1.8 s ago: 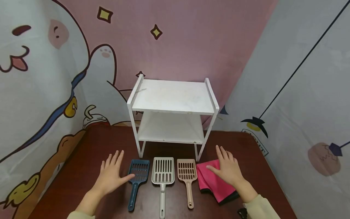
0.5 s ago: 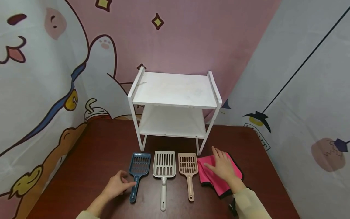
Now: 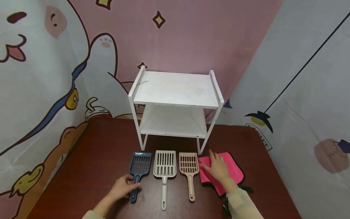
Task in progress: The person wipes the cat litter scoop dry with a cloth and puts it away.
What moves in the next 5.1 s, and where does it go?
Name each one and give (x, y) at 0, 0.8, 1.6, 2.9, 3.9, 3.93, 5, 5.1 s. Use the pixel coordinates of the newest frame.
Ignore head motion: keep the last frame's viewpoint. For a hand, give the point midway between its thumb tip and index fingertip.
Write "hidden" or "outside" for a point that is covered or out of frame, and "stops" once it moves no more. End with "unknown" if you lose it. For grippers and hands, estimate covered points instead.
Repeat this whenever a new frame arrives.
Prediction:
blue litter scoop: (140, 168) (140, 167) (149, 165) (177, 168) (174, 163) (174, 164) (177, 173) (176, 174)
pink cloth with black trim: (221, 173) (222, 173) (221, 166) (198, 168) (193, 165) (193, 166) (196, 165) (197, 165)
left hand: (141, 183) (136, 181) (138, 180) (169, 177) stops
right hand: (209, 158) (218, 160) (234, 151) (198, 156) (181, 170) (181, 171) (182, 164) (181, 165)

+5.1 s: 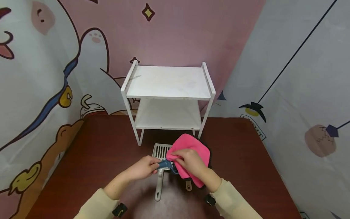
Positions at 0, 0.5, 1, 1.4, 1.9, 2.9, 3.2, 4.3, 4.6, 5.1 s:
blue litter scoop: (171, 165) (176, 160) (167, 147) (163, 146) (169, 152) (168, 155) (173, 153) (171, 148) (170, 145) (170, 149)
pink cloth with black trim: (190, 156) (196, 162) (197, 155) (190, 156) (186, 156) (187, 156) (191, 160) (194, 159) (199, 158) (204, 159)
left hand: (164, 168) (165, 165) (156, 158) (155, 159) (161, 166) (164, 164) (163, 165) (160, 161) (158, 157) (154, 158)
right hand: (176, 158) (193, 147) (202, 140) (192, 143) (192, 142) (178, 148) (191, 142) (199, 143) (206, 143) (211, 144)

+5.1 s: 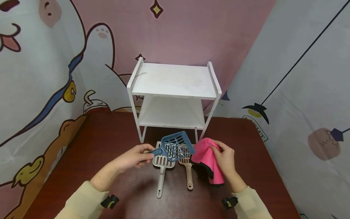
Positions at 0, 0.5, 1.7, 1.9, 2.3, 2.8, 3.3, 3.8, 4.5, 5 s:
blue litter scoop: (174, 148) (173, 139) (156, 91) (153, 89) (151, 82) (151, 81) (151, 80) (152, 77) (151, 74) (152, 72)
left hand: (159, 156) (153, 147) (142, 105) (143, 103) (147, 95) (146, 96) (154, 103) (154, 99) (156, 95) (157, 98)

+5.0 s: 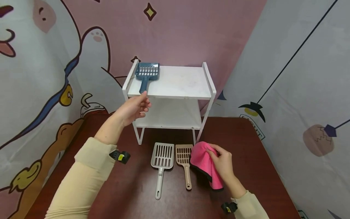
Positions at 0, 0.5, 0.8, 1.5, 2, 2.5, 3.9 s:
left hand: (152, 99) (153, 134) (155, 150) (157, 167) (161, 172) (163, 170) (162, 170)

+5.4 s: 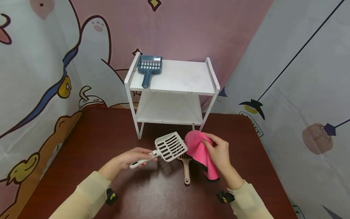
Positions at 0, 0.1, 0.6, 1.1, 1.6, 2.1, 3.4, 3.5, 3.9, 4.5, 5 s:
white litter scoop: (166, 149) (167, 150) (172, 152) (172, 152) (171, 157) (171, 159) (174, 159) (174, 159) (174, 155) (174, 154) (170, 149)
pink cloth with black trim: (202, 153) (200, 155) (192, 158) (196, 156) (195, 160) (192, 162) (193, 152) (195, 154) (206, 155) (205, 153) (198, 159)
left hand: (158, 156) (160, 156) (169, 156) (166, 158) (165, 162) (168, 164) (169, 164) (168, 164) (164, 159) (164, 162) (163, 156)
right hand: (206, 137) (201, 138) (181, 160) (192, 156) (191, 147) (180, 161) (185, 145) (188, 145) (208, 139) (206, 137) (193, 147)

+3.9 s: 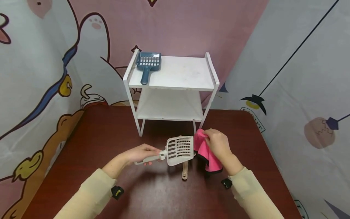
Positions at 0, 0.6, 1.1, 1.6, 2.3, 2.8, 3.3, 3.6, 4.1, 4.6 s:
white litter scoop: (174, 152) (174, 151) (171, 145) (171, 146) (174, 147) (175, 157) (174, 154) (173, 148) (174, 144) (174, 137)
pink cloth with black trim: (206, 151) (205, 150) (199, 156) (200, 150) (201, 156) (192, 151) (202, 158) (209, 155) (215, 153) (226, 152)
left hand: (165, 156) (164, 159) (164, 153) (164, 155) (165, 154) (169, 160) (166, 159) (163, 157) (163, 155) (163, 149)
right hand: (208, 135) (206, 133) (194, 144) (198, 136) (199, 139) (186, 142) (199, 142) (208, 139) (220, 135) (232, 134)

